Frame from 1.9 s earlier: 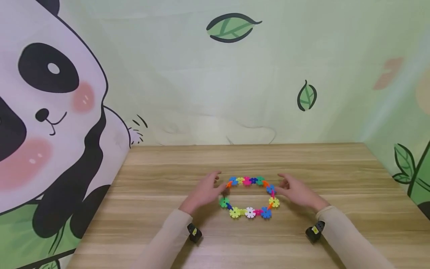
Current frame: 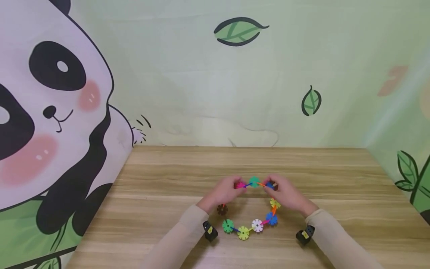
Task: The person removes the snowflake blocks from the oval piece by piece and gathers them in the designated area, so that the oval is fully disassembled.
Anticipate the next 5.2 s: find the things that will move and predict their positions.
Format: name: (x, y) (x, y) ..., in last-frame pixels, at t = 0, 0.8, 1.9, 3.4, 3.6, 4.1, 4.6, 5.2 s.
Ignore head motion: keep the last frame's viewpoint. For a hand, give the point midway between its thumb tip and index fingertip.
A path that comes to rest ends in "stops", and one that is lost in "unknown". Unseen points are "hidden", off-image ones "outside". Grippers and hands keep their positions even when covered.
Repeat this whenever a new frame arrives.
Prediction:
chain of colorful snowflake blocks: (249, 209) (254, 212) (253, 211) (255, 211) (256, 212) stops
green snowflake block: (254, 182) (256, 184) (254, 182) (263, 178) (264, 178) (261, 182) (256, 183) (255, 184)
orange snowflake block: (262, 185) (263, 184) (262, 183) (270, 180) (271, 180) (268, 184) (263, 184) (262, 185)
blue snowflake block: (269, 185) hidden hidden (278, 182) (278, 182) (275, 183) (271, 183) (269, 183)
left hand: (242, 184) (247, 185) (245, 185) (238, 183) (239, 186) (243, 190) (245, 180) (251, 181)

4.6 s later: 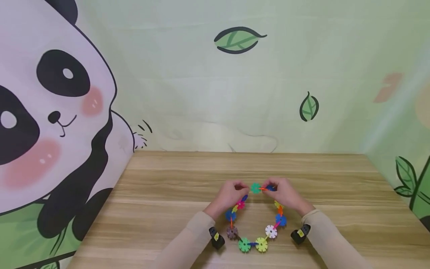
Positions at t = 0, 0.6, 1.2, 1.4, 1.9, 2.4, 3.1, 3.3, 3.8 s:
green snowflake block: (255, 188) (254, 189) (252, 188) (247, 185) (230, 183) (205, 180) (176, 179) stops
left hand: (245, 185) (250, 185) (247, 185) (242, 183) (228, 179) (204, 175) (176, 174) stops

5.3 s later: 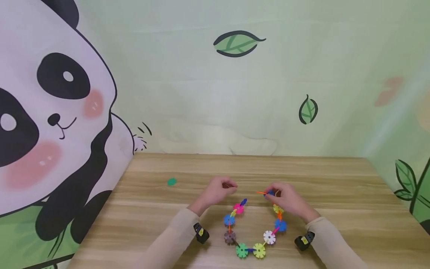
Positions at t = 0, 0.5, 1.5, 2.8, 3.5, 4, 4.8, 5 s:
chain of colorful snowflake blocks: (255, 224) (252, 225) (254, 226) (260, 228) (261, 228) stops
orange snowflake block: (262, 193) (257, 194) (251, 192) (208, 178) (192, 180) (190, 179) stops
blue snowflake block: (271, 193) (268, 193) (258, 191) (264, 192) stops
left hand: (233, 184) (251, 190) (247, 190) (209, 178) (192, 176) (191, 174) (187, 172) (188, 171)

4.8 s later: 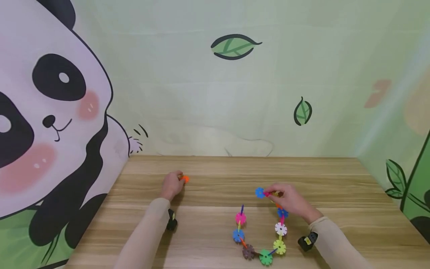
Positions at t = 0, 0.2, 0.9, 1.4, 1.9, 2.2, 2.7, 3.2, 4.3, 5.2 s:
blue snowflake block: (260, 193) (260, 193) (257, 194) (254, 195) (252, 194) (251, 193) (249, 192) (236, 188) (196, 188) (170, 196)
pink snowflake block: (267, 194) (266, 194) (264, 194) stops
left hand: (184, 173) (184, 173) (230, 180) (248, 188) (247, 190) (246, 189) (243, 188) (233, 182) (195, 182) (171, 189)

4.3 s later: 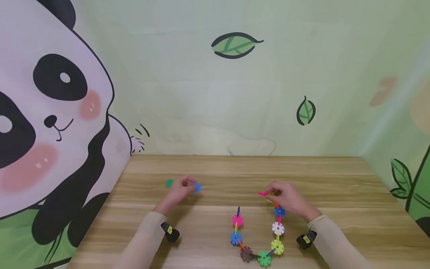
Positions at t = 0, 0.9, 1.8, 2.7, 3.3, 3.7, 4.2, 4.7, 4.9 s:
blue snowflake block: (197, 188) (172, 196) (167, 196) stops
pink snowflake block: (263, 194) (263, 193) (264, 192) (262, 193) (259, 193) (258, 193) (256, 193) (253, 192) (252, 190)
left hand: (196, 181) (173, 188) (170, 187) (232, 189) (252, 191) stops

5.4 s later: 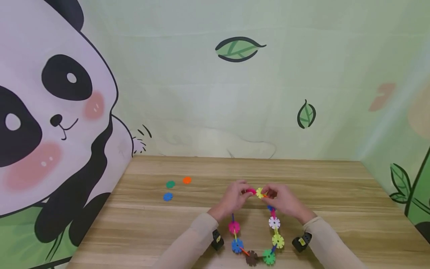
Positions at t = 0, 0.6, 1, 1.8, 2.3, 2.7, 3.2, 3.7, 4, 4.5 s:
chain of colorful snowflake blocks: (257, 230) (263, 230) (263, 230) (267, 229) (268, 230) (268, 230) (271, 230) stops
pink snowflake block: (252, 191) (226, 186) (210, 184) (194, 192) (188, 193) stops
left hand: (249, 189) (226, 183) (209, 182) (195, 185) (190, 188) (189, 188) (187, 186) (196, 183) (219, 186) (249, 190)
right hand: (255, 193) (259, 192) (259, 192) (263, 192) (263, 193) (264, 192) (264, 192) (263, 193) stops

